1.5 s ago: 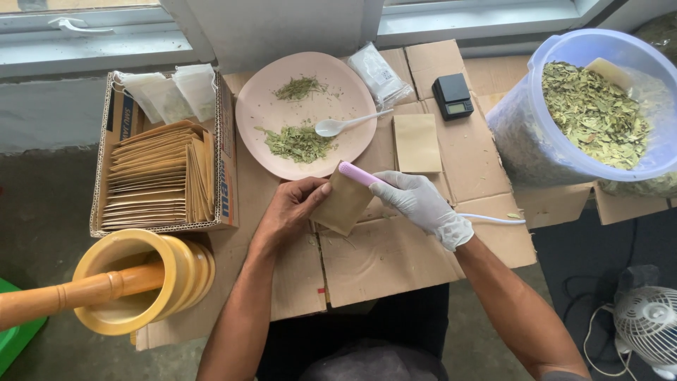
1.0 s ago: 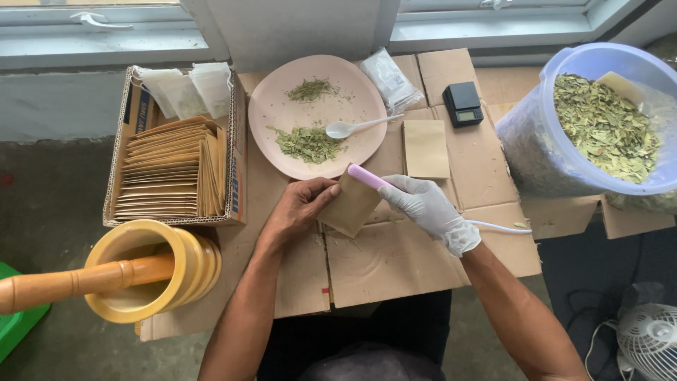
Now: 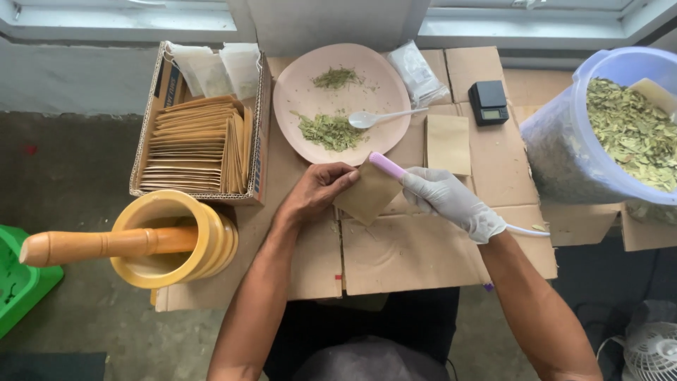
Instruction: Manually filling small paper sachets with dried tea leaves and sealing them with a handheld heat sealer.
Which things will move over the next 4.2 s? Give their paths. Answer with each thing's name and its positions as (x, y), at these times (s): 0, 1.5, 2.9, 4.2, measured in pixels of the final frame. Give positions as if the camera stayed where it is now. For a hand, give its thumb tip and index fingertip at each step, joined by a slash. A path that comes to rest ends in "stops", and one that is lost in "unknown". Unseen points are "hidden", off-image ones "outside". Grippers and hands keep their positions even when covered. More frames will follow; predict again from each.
pink handheld heat sealer: (398, 173) (396, 177) (398, 178) (500, 175)
right hand: (401, 175)/(395, 184) (399, 178)/(399, 194) (400, 179)/(397, 191) (490, 179)/(516, 185)

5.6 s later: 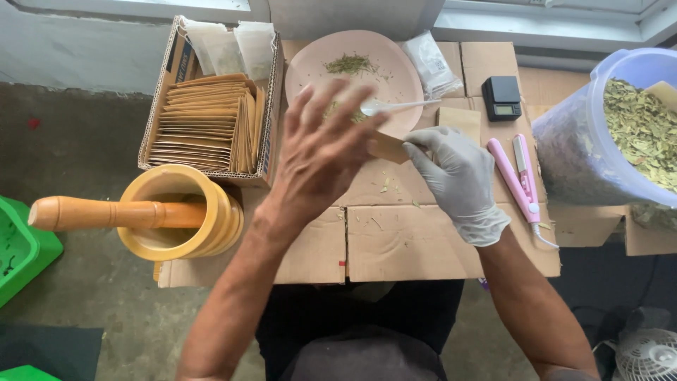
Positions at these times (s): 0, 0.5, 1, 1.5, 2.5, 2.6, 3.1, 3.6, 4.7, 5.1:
brown paper sachet: (388, 147) (351, 120) (207, 55) (220, 75) (222, 76) (221, 76) hidden hidden hidden hidden
white filled tea bag: hidden hidden hidden hidden hidden hidden hidden hidden (400, 123) (415, 145)
left hand: (376, 150)/(388, 112) (288, 96)/(309, 114) (190, 42)/(197, 37) (204, 70)/(208, 65) (212, 69)/(201, 75) (206, 55)/(199, 77) (240, 59)/(228, 54) (243, 59)/(234, 54) (414, 136)/(397, 134) (408, 148)/(394, 93)
right hand: (410, 143)/(409, 143) (409, 139)/(407, 124) (472, 166)/(467, 159) (460, 175)/(457, 166) (443, 180)/(438, 173) (437, 180)/(432, 173) (439, 177)/(431, 172) (440, 175)/(432, 172) (386, 141)/(412, 112) (403, 148)/(410, 139)

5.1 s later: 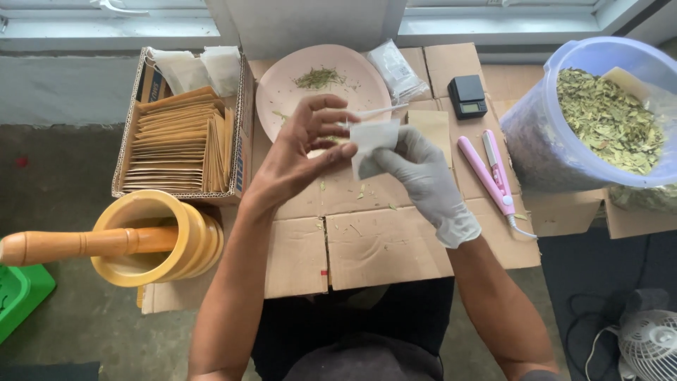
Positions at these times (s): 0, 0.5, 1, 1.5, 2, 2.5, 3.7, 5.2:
pink handheld heat sealer: (492, 177) (492, 177) (492, 177) (492, 177) (492, 177) (482, 170) (393, 174) (376, 182)
white filled tea bag: (373, 146) (366, 156) (364, 168) (386, 154) (367, 172) (341, 160) (351, 189) (348, 193)
left hand: (362, 150)/(346, 98) (360, 165)/(360, 141) (356, 162)/(356, 152) (320, 183)/(314, 176) (359, 195)/(334, 142) (333, 177)/(309, 123) (348, 205)/(336, 150) (341, 203)/(332, 146)
right hand: (364, 150)/(371, 141) (362, 158)/(366, 142) (371, 148)/(371, 145) (388, 140)/(390, 137) (368, 147)/(368, 141) (479, 132)/(494, 125) (378, 195)/(378, 163) (363, 195)/(364, 178)

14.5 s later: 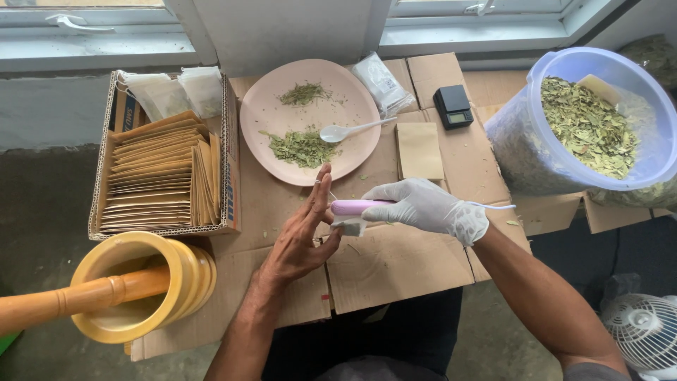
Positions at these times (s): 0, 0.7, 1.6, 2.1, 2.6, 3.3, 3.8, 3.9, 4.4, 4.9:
pink handheld heat sealer: (372, 205) (404, 183) (489, 171) (483, 172) (486, 187) stops
right hand: (358, 221)/(359, 206) (383, 199)/(386, 169) (466, 179)/(489, 157) (458, 179)/(488, 156) (469, 150)/(475, 148) (415, 142)/(418, 122) (425, 129)/(424, 116) (425, 131)/(424, 114) (422, 188)/(420, 159) (437, 170)/(432, 164)

